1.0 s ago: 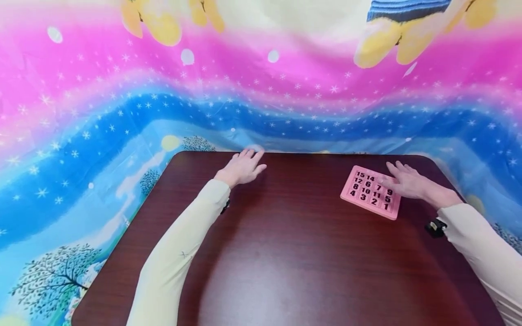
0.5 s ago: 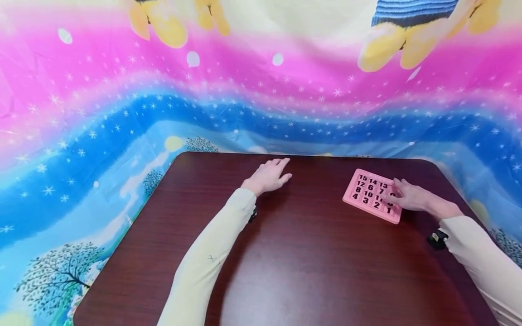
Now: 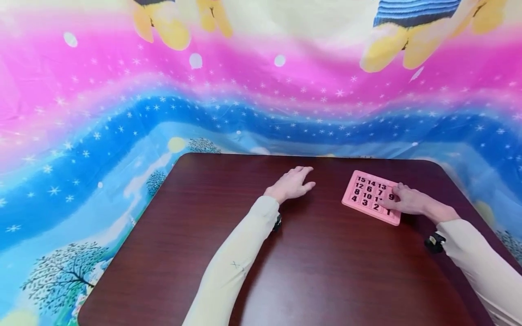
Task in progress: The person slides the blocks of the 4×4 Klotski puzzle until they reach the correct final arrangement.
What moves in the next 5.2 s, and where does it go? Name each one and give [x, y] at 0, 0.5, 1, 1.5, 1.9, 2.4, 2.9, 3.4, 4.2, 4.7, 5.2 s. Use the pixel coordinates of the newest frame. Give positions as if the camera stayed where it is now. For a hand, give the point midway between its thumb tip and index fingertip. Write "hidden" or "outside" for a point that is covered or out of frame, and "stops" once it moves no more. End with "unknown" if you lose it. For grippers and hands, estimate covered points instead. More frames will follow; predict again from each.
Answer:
pink sliding number puzzle: [372, 197] [361, 202] [348, 209] [336, 215] [327, 221] [314, 232] [308, 238] stops
left hand: [317, 176] [336, 192] [332, 208] [321, 213] [310, 221] [295, 233] unknown
right hand: [390, 202] [378, 200] [361, 205] [349, 209] [339, 215] [326, 226] [324, 245] [325, 247] [324, 236] [326, 252] [328, 259]

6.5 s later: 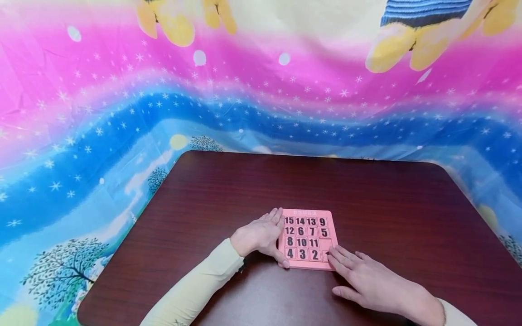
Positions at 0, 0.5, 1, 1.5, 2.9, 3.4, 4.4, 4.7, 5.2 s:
right hand: [332, 275] [332, 279] [331, 270] [329, 269] [332, 274] [315, 271] [319, 271] [321, 272] [303, 272]

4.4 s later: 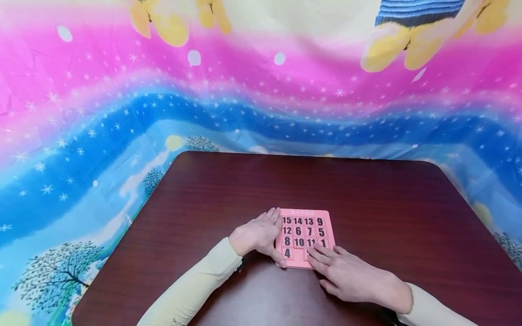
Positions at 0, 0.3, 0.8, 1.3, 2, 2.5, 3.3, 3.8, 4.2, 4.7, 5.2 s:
right hand: [316, 271] [318, 272] [300, 273] [294, 276] [308, 275] [298, 262] [294, 263] [295, 271] [296, 275] [293, 257] [294, 251]

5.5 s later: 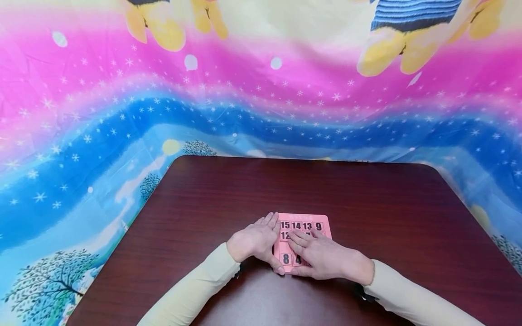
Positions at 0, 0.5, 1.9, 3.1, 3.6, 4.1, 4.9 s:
right hand: [292, 257] [290, 253] [289, 240] [290, 254] unknown

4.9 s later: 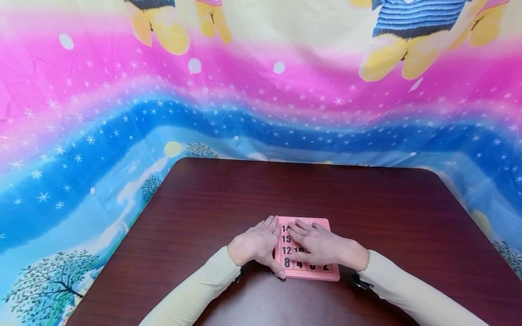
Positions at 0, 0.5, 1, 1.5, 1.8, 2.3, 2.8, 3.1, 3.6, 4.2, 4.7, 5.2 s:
right hand: [291, 244] [311, 242] [312, 245] [306, 245] [300, 245] [315, 239] [323, 243] [320, 244] [310, 243] [323, 260] [324, 260] unknown

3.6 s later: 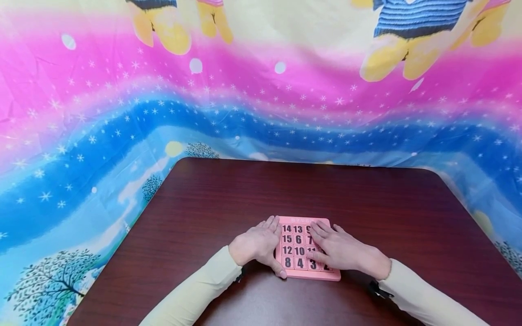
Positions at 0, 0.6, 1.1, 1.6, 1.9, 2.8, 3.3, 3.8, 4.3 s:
right hand: [311, 243] [324, 260] [325, 259] unknown

